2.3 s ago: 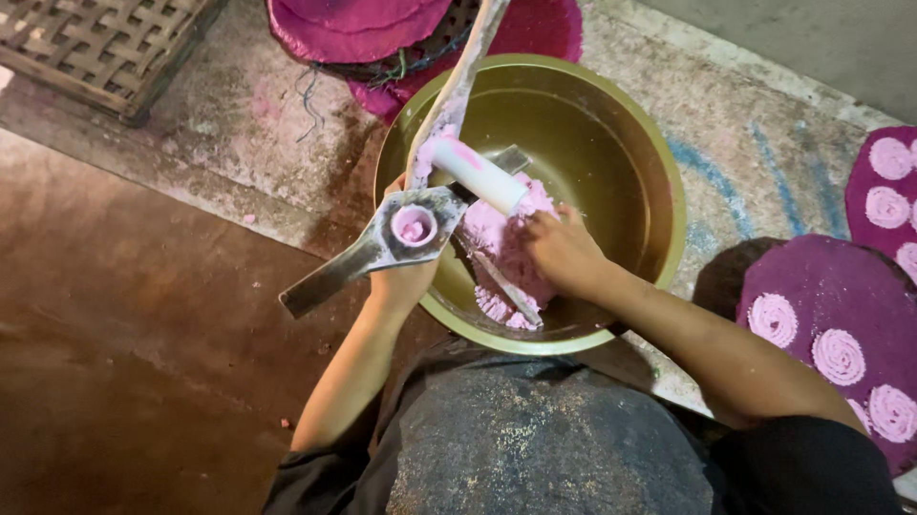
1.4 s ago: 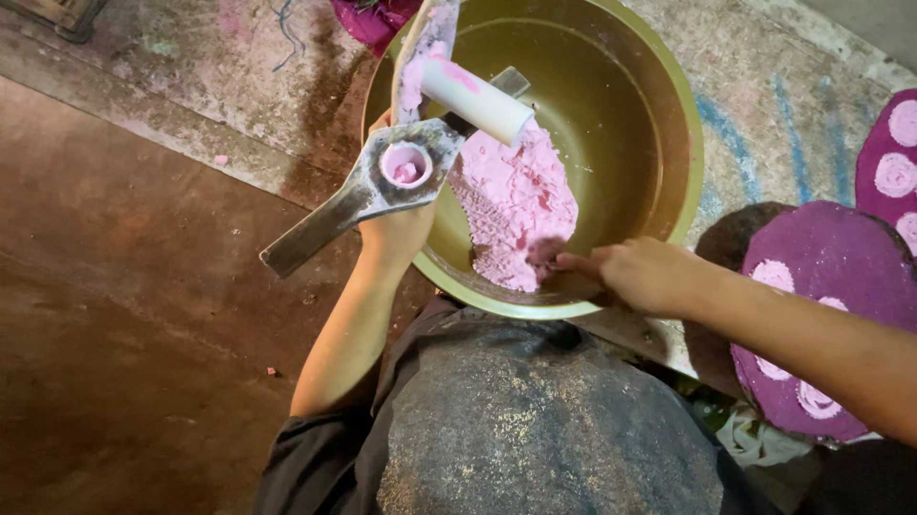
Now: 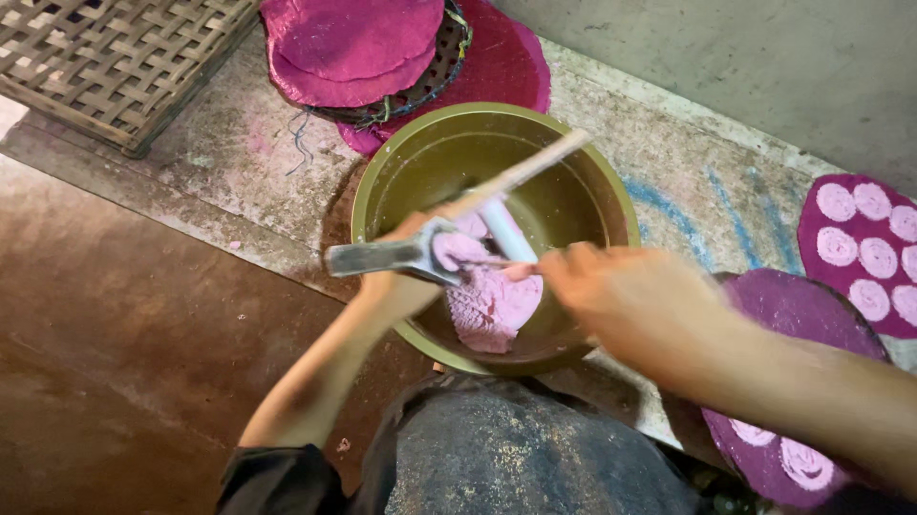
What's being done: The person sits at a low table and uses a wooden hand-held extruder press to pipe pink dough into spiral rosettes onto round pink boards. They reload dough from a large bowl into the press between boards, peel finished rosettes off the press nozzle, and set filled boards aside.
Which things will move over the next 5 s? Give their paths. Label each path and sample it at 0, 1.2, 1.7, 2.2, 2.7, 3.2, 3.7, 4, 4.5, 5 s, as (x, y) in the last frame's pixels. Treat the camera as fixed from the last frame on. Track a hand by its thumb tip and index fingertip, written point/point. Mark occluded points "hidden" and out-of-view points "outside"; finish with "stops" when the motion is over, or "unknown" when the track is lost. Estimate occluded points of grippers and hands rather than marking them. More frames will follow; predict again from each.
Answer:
wooden dough extruder press: (456, 233) (423, 171) (513, 226) (483, 333) (521, 298) outside outside (898, 478) (865, 448) (870, 412)
flat narrow dough spatula: (494, 262) (491, 237) (527, 321) stops
round woven tray with purple cloth: (795, 379) (795, 379) (795, 379) (795, 379) (795, 379) (789, 389) (779, 387) (824, 387) stops
left hand: (478, 268)/(467, 219) (429, 192)/(406, 143) (487, 287)/(506, 260) (487, 351)/(490, 300) (487, 325)/(524, 273) (790, 296)/(779, 259) (709, 320)/(704, 300) (751, 334)/(737, 283) (880, 327)/outside (822, 273)/(849, 285)
right hand: (577, 294)/(549, 267) (510, 262)/(501, 233) (586, 230)/(578, 155) (528, 376)/(510, 363) (584, 409)/(531, 340) outside/(880, 508) outside outside/(842, 504) outside outside/(844, 476)

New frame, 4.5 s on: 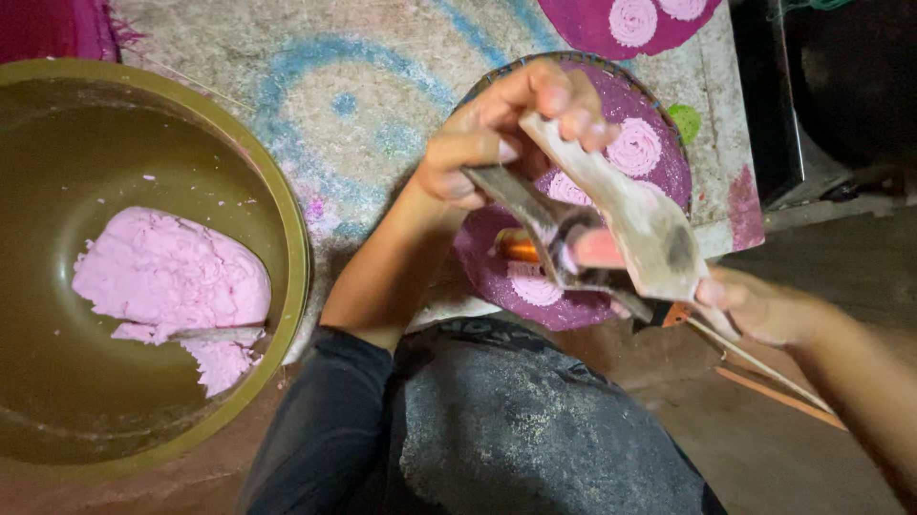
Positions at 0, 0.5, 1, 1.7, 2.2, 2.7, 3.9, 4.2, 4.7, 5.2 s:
wooden dough extruder press: (609, 243) (599, 205) (596, 192) (560, 205) (564, 185) (620, 157) (680, 175) (704, 161) (571, 228) (548, 202)
left hand: (499, 152)/(551, 109) (468, 74)/(501, 73) (452, 41)/(491, 45) (405, 51)/(441, 60) (406, 20)/(465, 34) (498, 240)/(504, 186) (542, 234)/(517, 227) (225, 235)/(185, 222) (382, 135)/(478, 65) (409, 74)/(438, 100)
right hand: (699, 287)/(642, 283) (686, 245)/(633, 250) (683, 231)/(618, 239) (642, 243)/(607, 272) (638, 225)/(600, 242) (683, 212)/(624, 211) (725, 222)/(603, 270) (754, 219)/(617, 254) (674, 249)/(579, 262) (604, 232)/(594, 271)

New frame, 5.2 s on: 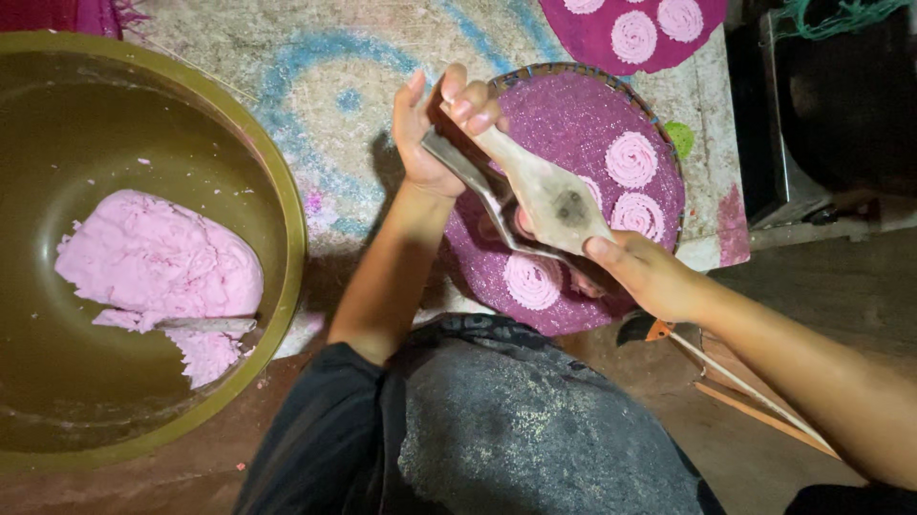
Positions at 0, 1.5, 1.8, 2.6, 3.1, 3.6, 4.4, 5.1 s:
wooden dough extruder press: (547, 207) (584, 199) (549, 177) (607, 190) (625, 172) (621, 175) (560, 115) (592, 111)
left hand: (418, 75)/(446, 101) (416, 59)/(466, 85) (377, 22)/(433, 56) (535, 179)/(553, 155) (486, 182)/(492, 153) (477, 160)/(487, 136) outside/(459, 14) outside
right hand: (599, 239)/(587, 278) (639, 234)/(636, 284) (603, 220)/(597, 261) (661, 235)/(637, 261) (676, 224)/(620, 241) (678, 222)/(615, 244) (603, 145)/(593, 173) (647, 143)/(637, 196)

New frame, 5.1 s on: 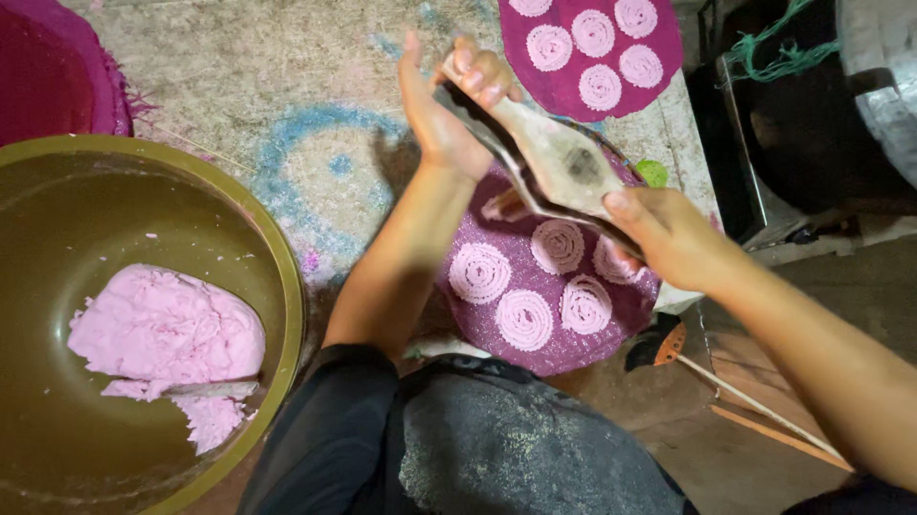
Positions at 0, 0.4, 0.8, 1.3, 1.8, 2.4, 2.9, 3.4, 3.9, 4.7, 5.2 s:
wooden dough extruder press: (562, 167) (552, 167) (566, 138) (582, 153) (564, 122) (522, 178) (596, 208) (591, 217) (609, 198) (644, 223) (710, 266)
left hand: (413, 36)/(460, 74) (406, 41)/(456, 72) (428, 13)/(475, 43) (455, 37)/(492, 65) outside/(474, 16) (395, 61)/(427, 89) (506, 86)/(530, 113) (515, 88)/(532, 118) (554, 117)/(589, 125) (532, 177)/(539, 169) (505, 170)/(503, 168)
right hand: (615, 194)/(614, 239) (607, 195)/(611, 244) (611, 170)/(602, 199) (626, 177)/(620, 206) (605, 150)/(594, 165) (570, 207)/(554, 234) (648, 244)/(643, 287) (631, 252)/(615, 281) (648, 239)/(633, 267) (665, 271)/(629, 276) (718, 329)/(671, 322)

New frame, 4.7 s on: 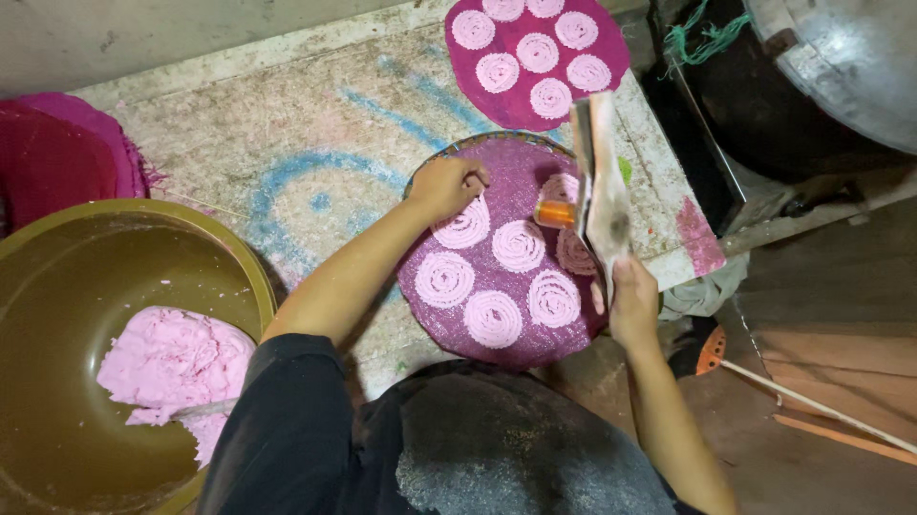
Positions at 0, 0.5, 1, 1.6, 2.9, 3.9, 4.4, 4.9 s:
wooden dough extruder press: (599, 212) (678, 245) (687, 232) outside (89, 361) outside outside outside
pink spiral dough rosette: (461, 220) (461, 220) (461, 220) (461, 220) (448, 215) outside outside outside
left hand: (487, 185)/(494, 178) (461, 184)/(459, 182) (185, 284)/(155, 274) outside (123, 403)/(121, 386) (44, 405)/outside (22, 405)/outside (5, 407)/outside
right hand: (625, 254)/(598, 266) (695, 307)/(654, 308) (705, 291)/(656, 287) outside/(288, 463) (431, 214)/(464, 192) (200, 377)/(186, 353) (156, 339)/(153, 331) (172, 349)/(181, 346)

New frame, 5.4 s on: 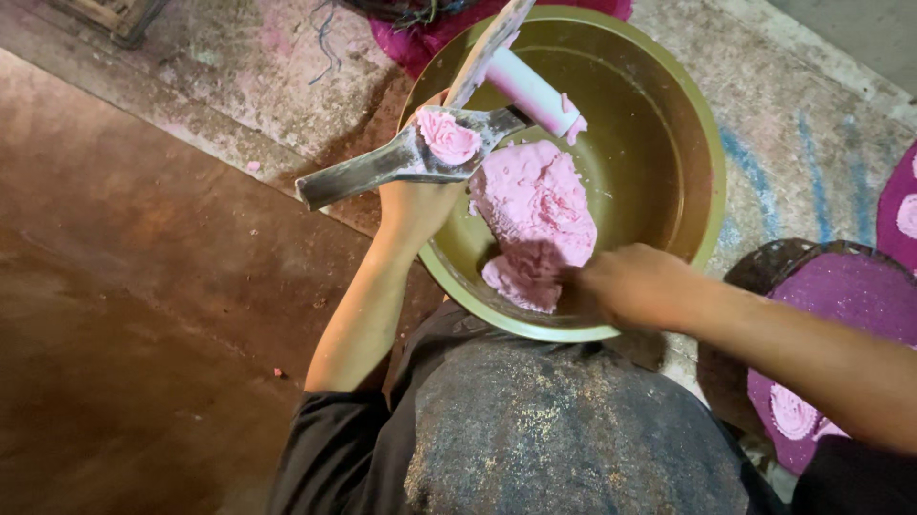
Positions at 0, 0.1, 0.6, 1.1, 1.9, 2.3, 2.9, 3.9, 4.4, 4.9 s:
wooden dough extruder press: (458, 122) (457, 121) (556, 178) (549, 160) (513, 68) (521, 90) (514, 145) (532, 74) (611, 111) (839, 412)
flat narrow dough spatula: (562, 276) (598, 286) (601, 193) (608, 199) (602, 186) (632, 196) (628, 192) (584, 161) (642, 224) (753, 346)
left hand: (478, 153)/(448, 97) (480, 152)/(451, 94) (552, 212)/(562, 143) (536, 183)/(546, 138) (511, 109)/(486, 20) (503, 104)/(510, 21) (516, 190)/(522, 148) (518, 120)/(485, 1) (539, 172)/(552, 175) (764, 404)/(773, 369)
right hand: (597, 295)/(590, 287) (618, 300)/(589, 288) (651, 224)/(638, 196) (678, 240)/(662, 197) (605, 212)/(597, 165) (625, 209)/(601, 190) (714, 261)/(691, 226) (590, 201)/(592, 160) (696, 191)/(727, 100) outside

